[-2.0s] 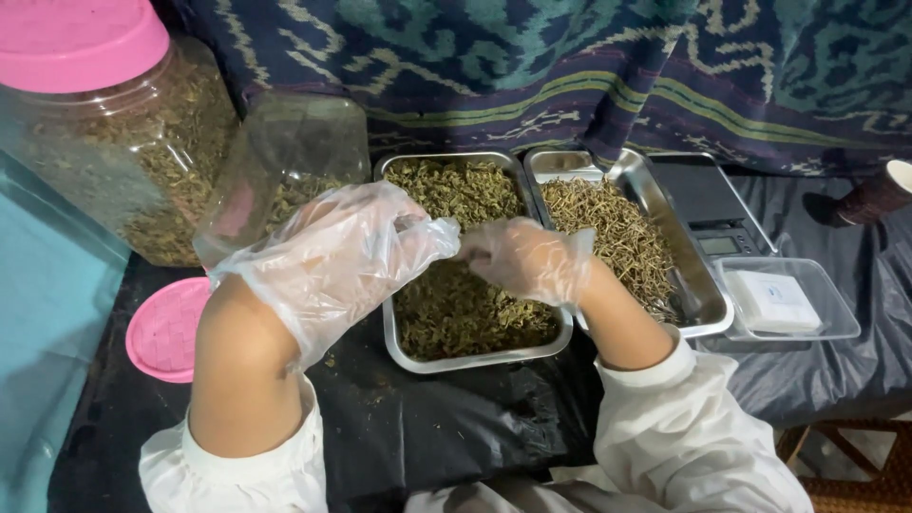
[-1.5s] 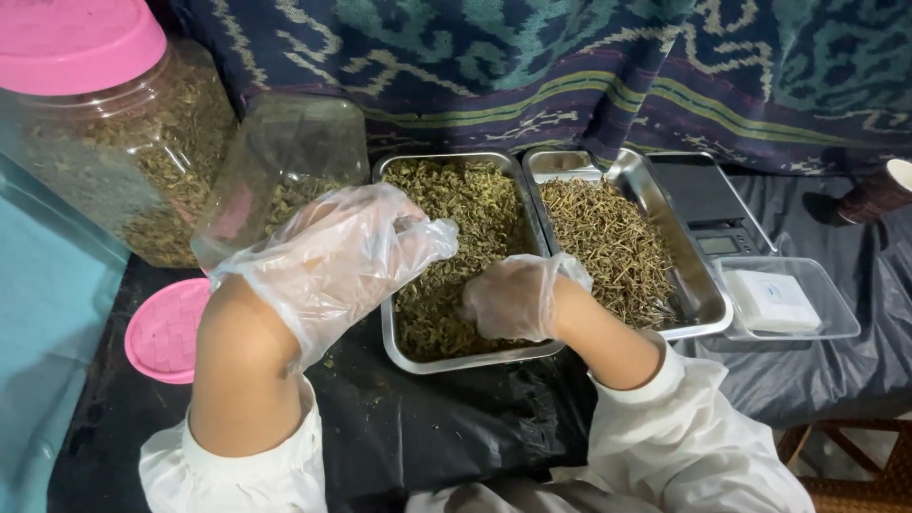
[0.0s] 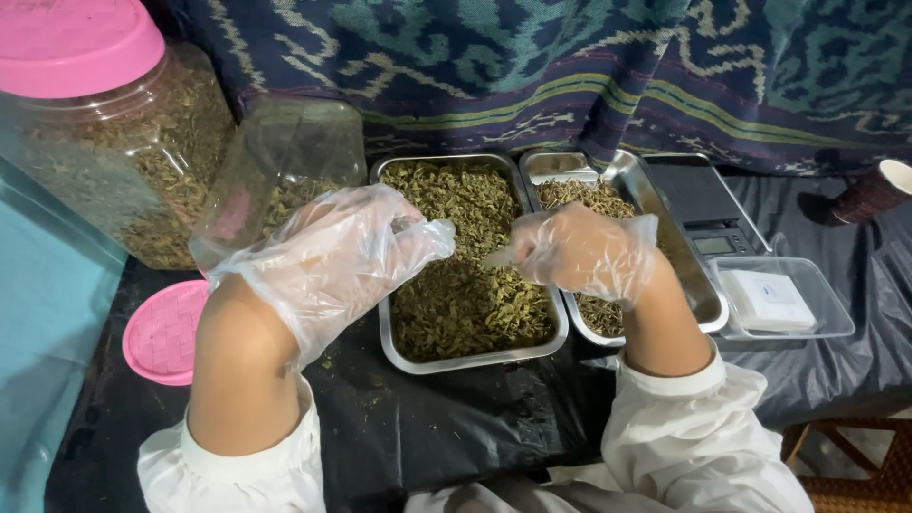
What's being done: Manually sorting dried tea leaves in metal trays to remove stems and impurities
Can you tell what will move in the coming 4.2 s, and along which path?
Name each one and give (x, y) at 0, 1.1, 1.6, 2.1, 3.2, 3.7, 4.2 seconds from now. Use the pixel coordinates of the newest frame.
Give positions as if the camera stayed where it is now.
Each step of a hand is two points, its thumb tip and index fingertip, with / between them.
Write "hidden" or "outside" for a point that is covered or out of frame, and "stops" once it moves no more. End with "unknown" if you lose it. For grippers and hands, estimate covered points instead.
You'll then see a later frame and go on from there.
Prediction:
left hand: (403, 249)/(393, 271) (420, 245)/(408, 265) (429, 244)/(415, 260) (426, 246)/(391, 275) (421, 241)/(412, 262) (424, 247)/(408, 275) (418, 244)/(393, 275)
right hand: (525, 265)/(537, 280) (617, 200)/(582, 189) (459, 306)/(436, 258) (490, 249)/(457, 209) (487, 208)/(472, 188) (561, 245)/(485, 274) (475, 266)/(460, 270)

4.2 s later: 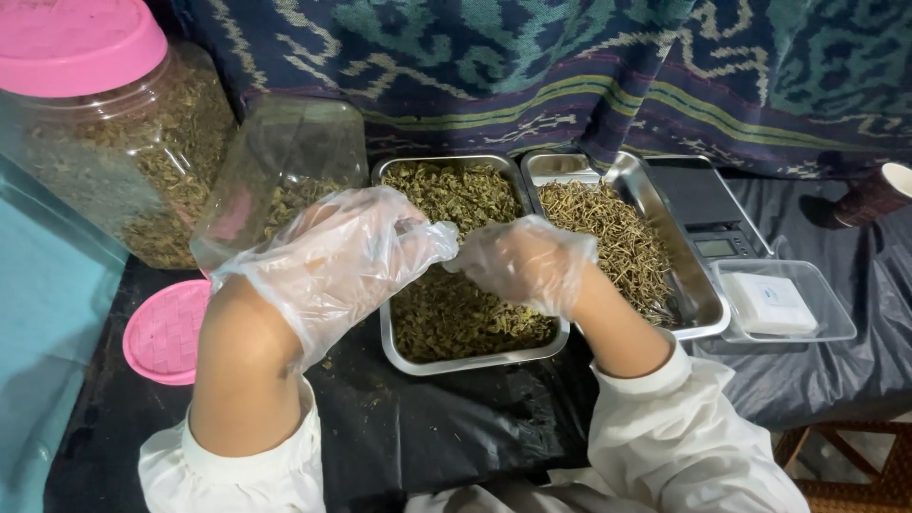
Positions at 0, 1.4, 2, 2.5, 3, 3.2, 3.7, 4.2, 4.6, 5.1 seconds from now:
left hand: (421, 246)/(396, 277) (420, 242)/(406, 279) (432, 245)/(425, 251) (433, 245)/(424, 260) (445, 254)/(440, 267) (440, 253)/(421, 272) (429, 247)/(419, 267) (428, 252)/(414, 263) (417, 252)/(402, 267) (410, 255)/(410, 260)
right hand: (478, 267)/(462, 271) (509, 264)/(507, 270) (510, 242)/(491, 228) (587, 227)/(518, 245) (459, 229)/(449, 165) (466, 235)/(426, 197) (470, 232)/(461, 181) (454, 234)/(438, 196) (440, 235)/(425, 173) (473, 231)/(445, 188)

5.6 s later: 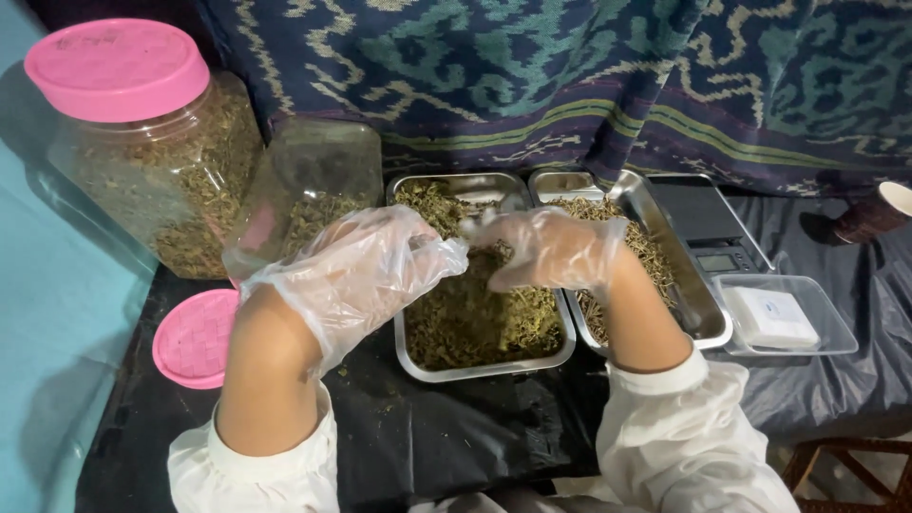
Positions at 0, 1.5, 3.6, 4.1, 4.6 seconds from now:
right hand: (553, 258)/(503, 272) (484, 307)/(428, 288) (561, 233)/(529, 239) (601, 227)/(522, 248) (600, 204)/(625, 227)

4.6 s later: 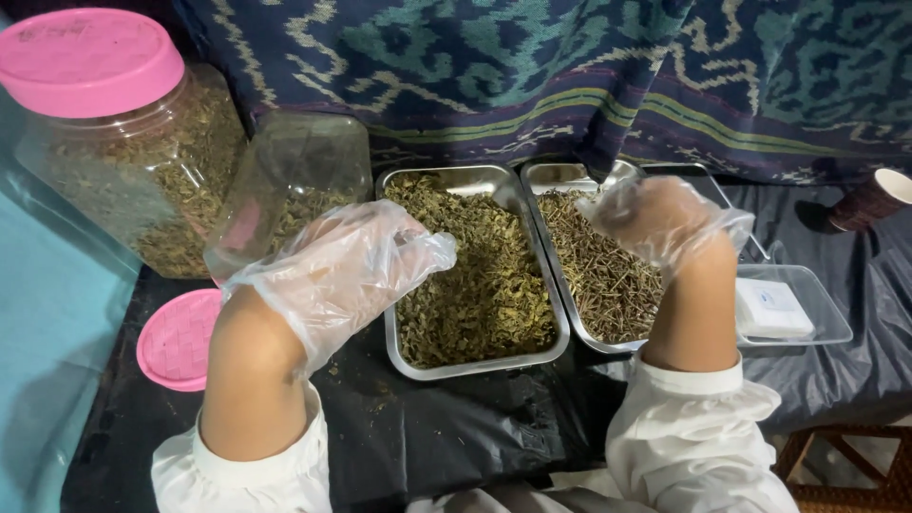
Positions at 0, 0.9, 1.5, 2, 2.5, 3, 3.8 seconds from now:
left hand: (430, 253)/(407, 279) (420, 255)/(400, 276) (422, 254)/(420, 261) (423, 250)/(416, 263) (421, 252)/(414, 266) (421, 254)/(414, 270) (421, 253)/(395, 278)
right hand: (592, 196)/(618, 219) (526, 229)/(511, 231) (509, 252)/(521, 262) (515, 259)/(498, 256) (520, 277)/(530, 267) (534, 279)/(521, 277) (552, 241)/(590, 261)

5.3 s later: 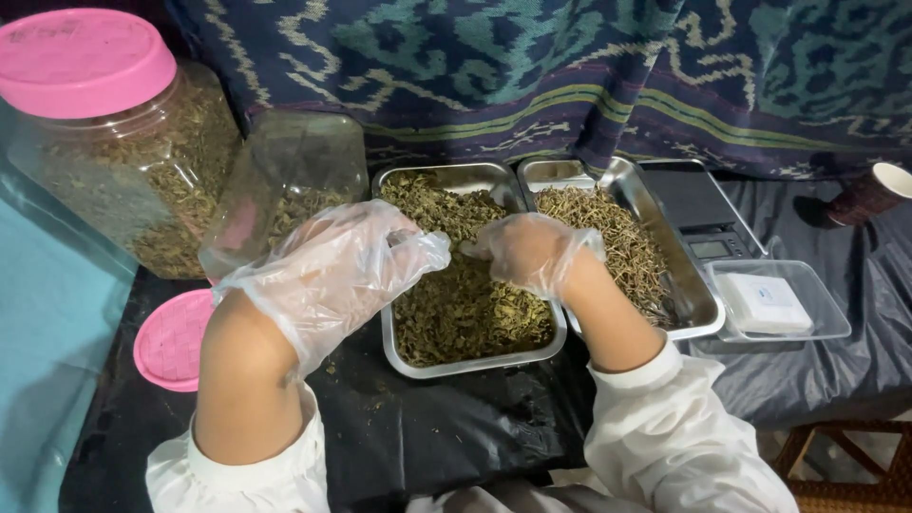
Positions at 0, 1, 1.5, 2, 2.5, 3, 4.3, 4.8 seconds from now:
left hand: (418, 255)/(413, 258) (420, 255)/(408, 268) (421, 255)/(390, 281) (409, 255)/(407, 265) (421, 256)/(415, 276) (404, 257)/(411, 266) stops
right hand: (498, 266)/(488, 269) (569, 241)/(583, 238) (492, 281)/(494, 260) (495, 236)/(483, 206) (496, 259)/(484, 253) (564, 229)/(490, 226) (554, 264)/(543, 240) (555, 266)/(569, 246)

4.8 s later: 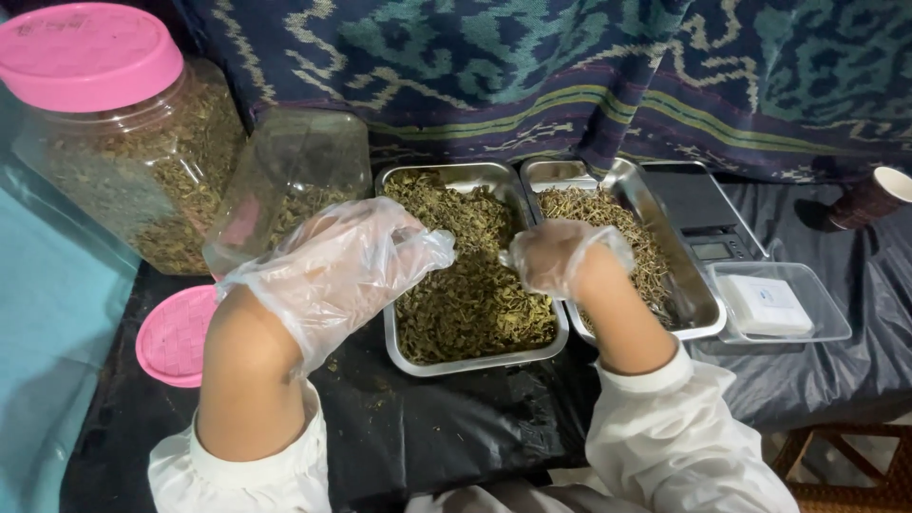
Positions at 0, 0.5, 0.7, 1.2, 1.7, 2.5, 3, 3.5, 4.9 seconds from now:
left hand: (427, 252)/(411, 263) (409, 252)/(400, 270) (424, 250)/(410, 273) (419, 250)/(410, 263) (425, 250)/(405, 277) (417, 252)/(418, 265) (428, 253)/(423, 259) (424, 251)/(411, 282) (430, 249)/(419, 253)
right hand: (558, 265)/(572, 246) (529, 247)/(533, 252) (528, 239)/(528, 250) (524, 231)/(516, 239) (512, 285)/(485, 273) (470, 316)/(479, 320) (486, 243)/(452, 204) (468, 315)/(448, 316) (524, 289)/(500, 271)

